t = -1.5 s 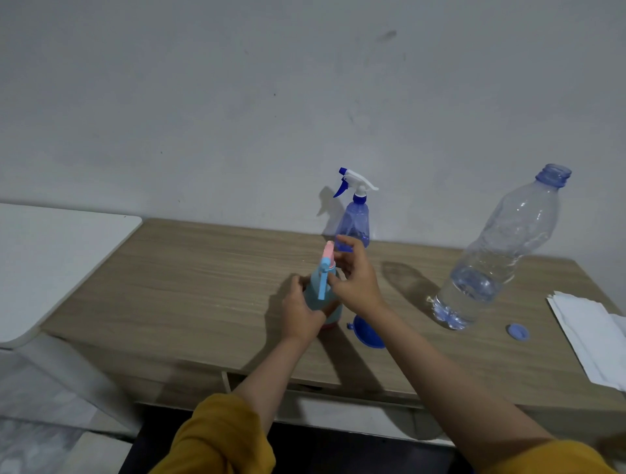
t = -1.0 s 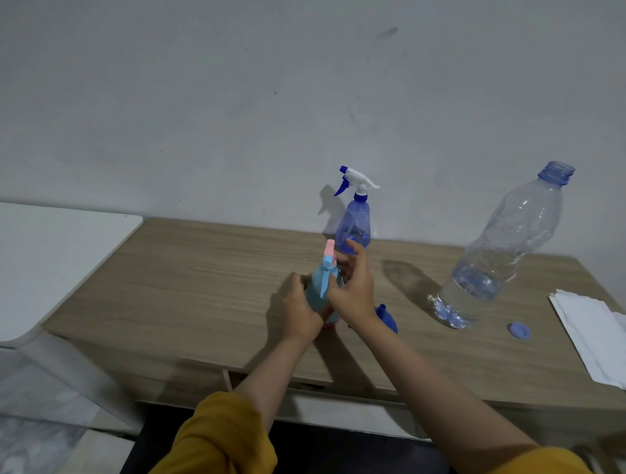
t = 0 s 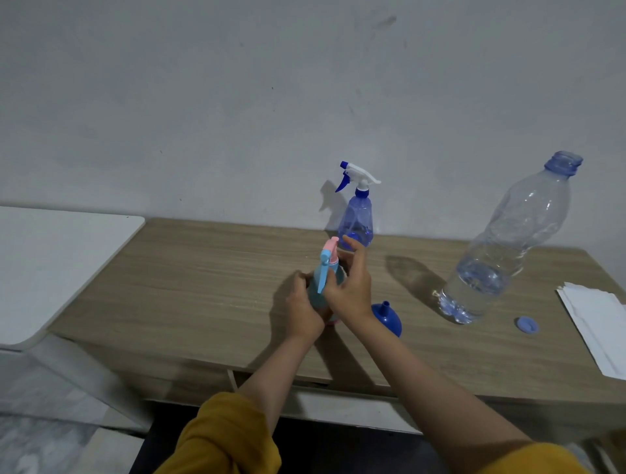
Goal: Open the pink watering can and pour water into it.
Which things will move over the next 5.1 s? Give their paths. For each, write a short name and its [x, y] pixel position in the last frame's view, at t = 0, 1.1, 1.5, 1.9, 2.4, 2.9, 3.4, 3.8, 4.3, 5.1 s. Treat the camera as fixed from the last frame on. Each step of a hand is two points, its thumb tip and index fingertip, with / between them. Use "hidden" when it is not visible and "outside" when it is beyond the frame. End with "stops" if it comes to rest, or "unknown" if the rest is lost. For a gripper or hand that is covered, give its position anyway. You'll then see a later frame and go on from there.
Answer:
light blue spray bottle body with pink base: [322, 294] [329, 288] [329, 288] [329, 289] [328, 288] [329, 289] [328, 292] [329, 291] [336, 295] [335, 296]
pink and blue spray nozzle: [329, 254] [398, 257] [397, 289] [397, 299] stops
blue plastic funnel: [385, 321] [385, 321] [385, 321] [382, 327] [380, 288] [343, 223] [334, 244] [342, 247] [349, 249] [353, 249]
large clear plastic water bottle: [509, 240] [509, 240] [509, 240] [509, 240] [509, 240] [509, 240] [509, 240] [509, 240] [509, 240] [479, 240]
left hand: [332, 296]/[318, 278] [342, 299]/[316, 280] [344, 298]/[315, 279] [344, 298]/[315, 279] [342, 298]/[314, 279] [344, 298]/[317, 281] [345, 297]/[316, 281] [345, 299]/[312, 277] [355, 262]/[297, 234] [353, 259]/[318, 234]
right hand: [323, 273]/[340, 243] [403, 265]/[403, 252] [400, 299]/[408, 290] [360, 330]/[357, 292] [367, 299]/[363, 259] [346, 243]/[367, 225] [335, 268]/[355, 246] [342, 273]/[357, 242] [493, 226]/[576, 210] [453, 219]/[506, 152]

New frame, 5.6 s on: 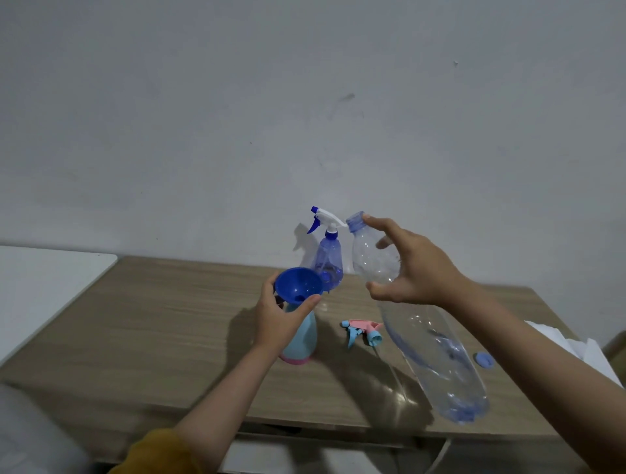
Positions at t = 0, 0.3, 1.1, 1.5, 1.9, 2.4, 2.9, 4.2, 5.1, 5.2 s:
blue plastic funnel: [298, 285] [297, 286] [294, 287] [295, 287] [296, 287] [297, 288] [299, 288] [288, 282] [350, 364] [342, 370]
large clear plastic water bottle: [418, 324] [431, 351] [436, 354] [436, 353] [440, 354] [419, 350] [434, 285] [440, 277] stops
left hand: [320, 298]/[290, 274] [319, 297]/[291, 274] [315, 300]/[289, 272] [314, 300]/[288, 271] [315, 301]/[288, 270] [314, 301]/[290, 272] [313, 302]/[289, 275] [311, 321]/[286, 294] [308, 327]/[292, 307] [309, 327]/[291, 306]
right hand: [369, 285]/[363, 217] [358, 307]/[335, 243] [344, 321]/[313, 268] [346, 323]/[312, 272] [347, 326]/[314, 273] [353, 311]/[329, 250] [411, 262]/[439, 202] [279, 302]/[282, 259] [334, 381]/[360, 353] [327, 388]/[356, 363]

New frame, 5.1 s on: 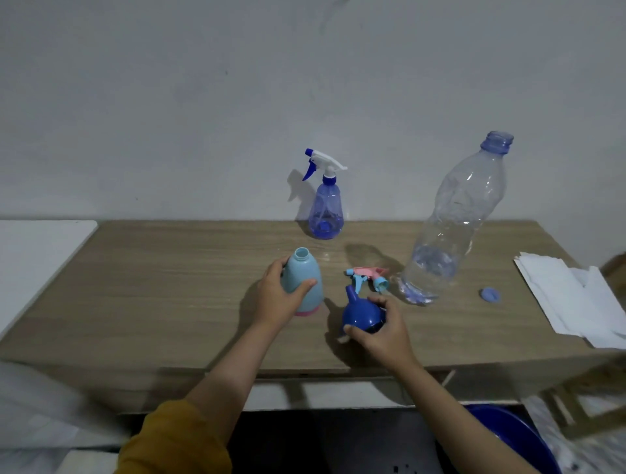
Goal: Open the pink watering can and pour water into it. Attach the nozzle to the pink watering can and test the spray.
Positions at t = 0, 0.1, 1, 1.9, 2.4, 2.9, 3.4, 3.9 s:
pink and blue spray nozzle: [367, 276] [367, 276] [359, 275] [334, 150] [309, 205] [294, 235] [304, 233] [306, 235]
blue plastic funnel: [362, 314] [352, 320] [341, 321] stops
right hand: [344, 330]/[369, 301] [337, 336]/[365, 310] [363, 284]/[368, 269] [337, 172]/[352, 149] [310, 226]/[321, 204] [297, 258]/[308, 235] [297, 264]/[308, 242] [295, 258]/[305, 246]

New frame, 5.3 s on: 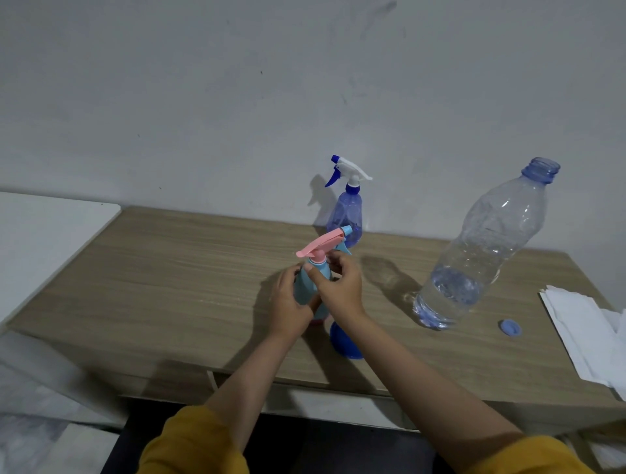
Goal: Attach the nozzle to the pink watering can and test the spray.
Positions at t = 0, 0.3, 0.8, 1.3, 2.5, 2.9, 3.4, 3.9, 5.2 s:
light blue spray bottle body with pink base: [311, 290] [310, 289] [303, 292] [287, 299] [203, 431] [288, 397] [288, 342] [279, 258] [279, 195]
pink and blue spray nozzle: [325, 243] [326, 244] [325, 244] [305, 237] [158, 350] [263, 315] [280, 256] [286, 171] [273, 154]
left hand: [323, 294]/[306, 267] [314, 293]/[305, 266] [311, 292]/[305, 265] [263, 328]/[246, 300] [188, 365]/[160, 341] [215, 353]/[188, 324] [281, 323]/[260, 291] [307, 270]/[276, 238] [291, 219]/[274, 205]
right hand: [306, 265]/[320, 255] [308, 262]/[318, 258] [297, 259]/[350, 247] [299, 250]/[315, 238] [197, 372]/[207, 361] [276, 338]/[273, 303] [275, 255]/[282, 238] [284, 173]/[293, 157] [286, 182]/[292, 165]

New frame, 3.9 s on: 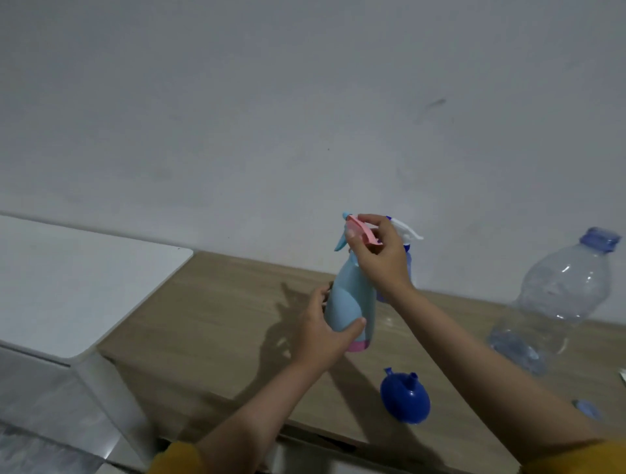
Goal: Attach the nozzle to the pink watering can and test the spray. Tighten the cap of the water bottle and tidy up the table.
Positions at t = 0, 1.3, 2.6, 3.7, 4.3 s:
light blue spray bottle body with pink base: [351, 303] [338, 266] stops
pink and blue spray nozzle: [360, 231] [336, 228] stops
large clear plastic water bottle: [549, 308] [549, 308] [537, 312] [529, 313] [535, 317]
small blue bottle cap: [588, 409] hidden outside [592, 230] [595, 235]
left hand: [365, 319]/[338, 287] [342, 272]/[327, 257] [603, 301]/[551, 247] [589, 294]/[538, 246] [597, 298]/[547, 248]
right hand: [350, 231]/[358, 218] [341, 238]/[347, 223] outside [590, 235]/[586, 215] [600, 240]/[570, 228]

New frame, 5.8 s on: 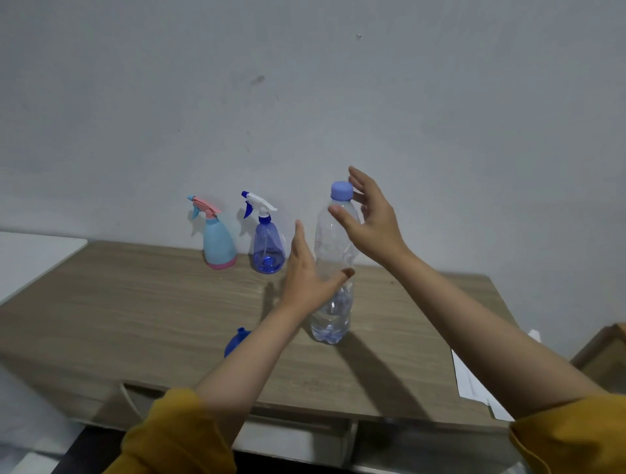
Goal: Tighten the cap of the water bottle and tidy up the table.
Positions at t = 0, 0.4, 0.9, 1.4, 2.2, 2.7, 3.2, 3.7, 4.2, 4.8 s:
blue plastic funnel: [238, 342] [248, 345] [254, 328] [308, 259] [312, 264] stops
large clear plastic water bottle: [335, 266] [336, 262] [344, 254] [366, 208] [363, 210] [357, 221] stops
small blue bottle cap: [341, 191] [340, 190] [351, 186] [376, 146] [372, 153] stops
white tissue sheet: [529, 364] [529, 364] [529, 364] [529, 364] [529, 364] [529, 364] [529, 364] [525, 373] [537, 351] [461, 301]
left hand: [353, 270]/[298, 221] [265, 351]/[223, 325] [271, 342]/[249, 321] [322, 270]/[303, 257] [328, 271]/[297, 256] [413, 313]/[404, 300] [534, 345]/[527, 336] [528, 348]/[540, 347] [540, 319]/[546, 322] [450, 269]/[453, 267]
right hand: [330, 207]/[350, 172] [318, 309]/[357, 267] [315, 295]/[350, 273] [340, 243]/[376, 228] [340, 255]/[384, 242] [467, 317]/[471, 313] [546, 388]/[547, 389] [552, 390]/[545, 390] [567, 367]/[558, 367] [488, 305]/[481, 308]

